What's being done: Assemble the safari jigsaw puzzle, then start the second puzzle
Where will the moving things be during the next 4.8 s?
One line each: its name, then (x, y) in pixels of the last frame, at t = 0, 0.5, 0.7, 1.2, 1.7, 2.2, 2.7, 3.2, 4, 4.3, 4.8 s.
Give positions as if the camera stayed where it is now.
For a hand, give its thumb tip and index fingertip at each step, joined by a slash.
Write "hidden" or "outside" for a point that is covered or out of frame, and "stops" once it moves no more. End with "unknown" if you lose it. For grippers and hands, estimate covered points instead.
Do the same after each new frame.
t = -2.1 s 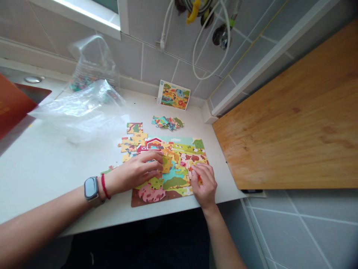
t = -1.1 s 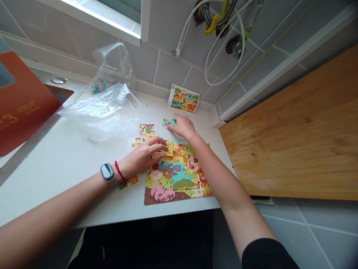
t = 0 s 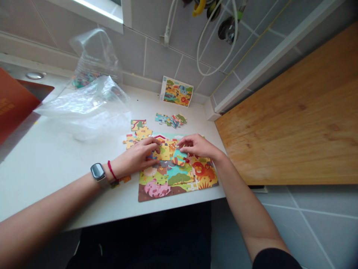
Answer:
yellow puzzle piece: (164, 152) (165, 153) (165, 153) (164, 147) (163, 151) (159, 149) (172, 168) (168, 159) (172, 168) stops
teal puzzle piece with red plant: (179, 157) (186, 162) (183, 165) (161, 176) (160, 180) (154, 186) (157, 189) stops
left hand: (161, 161)/(158, 156) (162, 161)/(161, 155) (161, 161)/(161, 155) (160, 159)/(161, 157) (157, 159)/(161, 155) (153, 154)/(157, 149) (165, 174)/(170, 168) (161, 165)/(168, 155) (164, 173)/(173, 162) (165, 175)/(174, 163) (163, 173)/(170, 164)
right hand: (179, 150)/(176, 146) (184, 156)/(182, 150) (182, 157)/(179, 153) (159, 165)/(157, 162) (162, 167)/(161, 166) (166, 169)/(162, 168) (188, 182)/(184, 180) (196, 183)/(192, 176) (196, 184)/(195, 174) (193, 182)/(188, 176) (190, 182)/(183, 178)

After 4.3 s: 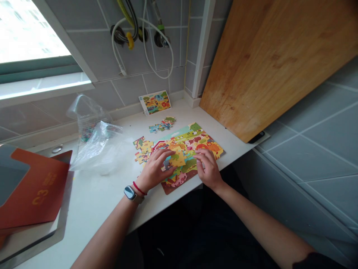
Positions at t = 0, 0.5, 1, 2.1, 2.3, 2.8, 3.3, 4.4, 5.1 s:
yellow puzzle piece: (177, 158) (176, 159) (183, 172) (178, 165) (179, 164) (181, 164) (207, 150) (191, 158) (193, 158)
hippo and pond puzzle section: (187, 164) (187, 164) (187, 164) (187, 164) (187, 164) (187, 164) (191, 159) (177, 167) (177, 167)
left hand: (175, 166)/(175, 154) (172, 165)/(173, 156) (181, 181)/(180, 167) (175, 172)/(174, 160) (174, 172)/(174, 161) (178, 172)/(177, 160) (196, 171)/(194, 152) (181, 175)/(182, 159) (172, 163)/(178, 159)
right hand: (199, 160)/(192, 157) (197, 161)/(190, 161) (194, 162)/(189, 162) (210, 157)/(211, 159) (213, 156)/(212, 159) (201, 158)/(202, 160) (211, 148)/(210, 144) (193, 156)/(193, 153) (210, 153)/(206, 152)

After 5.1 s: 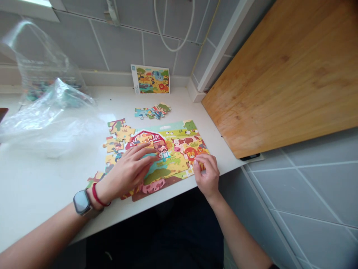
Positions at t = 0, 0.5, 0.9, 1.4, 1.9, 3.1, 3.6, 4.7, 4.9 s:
yellow puzzle piece: (178, 163) (178, 163) (178, 163) (178, 163) (178, 166) (183, 170) (185, 168) (180, 169) (180, 169)
teal puzzle piece with red plant: (126, 194) (126, 194) (126, 194) (126, 194) (124, 186) (128, 191) (130, 188) (135, 190) (136, 189)
hippo and pond puzzle section: (156, 170) (156, 172) (154, 171) (153, 171) (146, 164) (143, 171) (143, 169) (154, 174) (154, 174)
left hand: (151, 165)/(160, 161) (155, 167)/(164, 163) (151, 162)/(160, 160) (151, 162)/(158, 160) (169, 183)/(177, 177) (182, 176)/(187, 160) (187, 176)/(189, 167) (132, 206)/(129, 180) (129, 202)/(124, 177)
right hand: (199, 163)/(196, 161) (207, 163)/(199, 157) (208, 165)/(203, 160) (208, 166)/(202, 162) (198, 172)/(193, 161) (198, 173)/(193, 160) (197, 173)/(193, 160) stops

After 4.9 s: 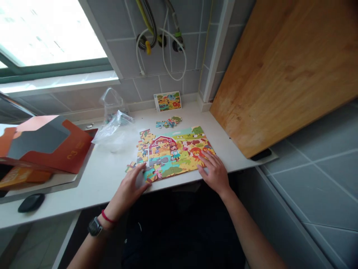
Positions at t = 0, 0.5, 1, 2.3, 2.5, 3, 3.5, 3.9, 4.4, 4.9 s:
left hand: (149, 181)/(146, 164) (149, 182)/(148, 167) (152, 181)/(158, 178) (155, 183)/(161, 178) (155, 183)/(162, 179) (156, 183)/(158, 176) (156, 183)/(154, 173) (156, 180)/(157, 171) (151, 182)/(150, 169) (137, 172)/(134, 159)
right hand: (200, 165)/(198, 157) (199, 165)/(197, 157) (199, 165)/(197, 157) (200, 166)/(197, 158) (202, 167)/(198, 158) (214, 167)/(214, 157) (219, 166)/(217, 162) (219, 164)/(219, 160) (221, 165)/(219, 160) (222, 166)/(218, 161)

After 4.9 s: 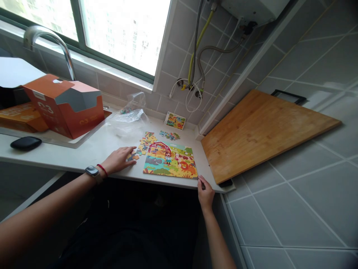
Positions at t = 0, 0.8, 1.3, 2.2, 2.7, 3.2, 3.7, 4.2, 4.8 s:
left hand: (136, 159)/(135, 148) (148, 153)/(148, 146) (147, 152)/(147, 148) (144, 154)/(144, 146) (141, 154)/(140, 147) (136, 152)/(136, 145) (137, 151)/(135, 143) (137, 152)/(138, 138) (140, 150)/(140, 141)
right hand: (200, 181)/(198, 177) (199, 179)/(198, 177) (200, 179)/(198, 177) (144, 144)/(144, 141) (146, 147)/(141, 137) (140, 140)/(141, 135) (142, 143)/(140, 137) (143, 143)/(139, 137) (145, 139)/(143, 134)

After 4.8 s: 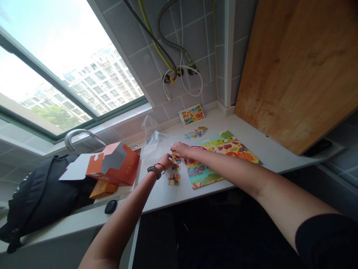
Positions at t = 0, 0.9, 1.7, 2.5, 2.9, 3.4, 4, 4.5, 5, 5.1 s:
yellow puzzle section with monkey: (175, 161) (177, 157) (201, 143) (201, 146) (201, 148) (201, 151) (202, 150) (204, 148) stops
yellow puzzle piece with dark figure: hidden hidden hidden (211, 149) (210, 150) (211, 150) (212, 150) (216, 149) (212, 135) (213, 136)
left hand: (178, 167)/(173, 158) (182, 162)/(177, 159) (208, 147)/(199, 142) (191, 154)/(194, 151) (194, 157)/(198, 155) (195, 157)/(199, 156) (198, 162)/(201, 158) stops
right hand: (175, 155)/(171, 151) (180, 153)/(173, 148) (201, 142)/(202, 138) (208, 144)/(201, 136) (208, 146)/(202, 143) (209, 149)/(199, 148) (209, 155)/(206, 151) (221, 155)/(209, 149) (211, 138)/(209, 134) (211, 140)/(205, 135)

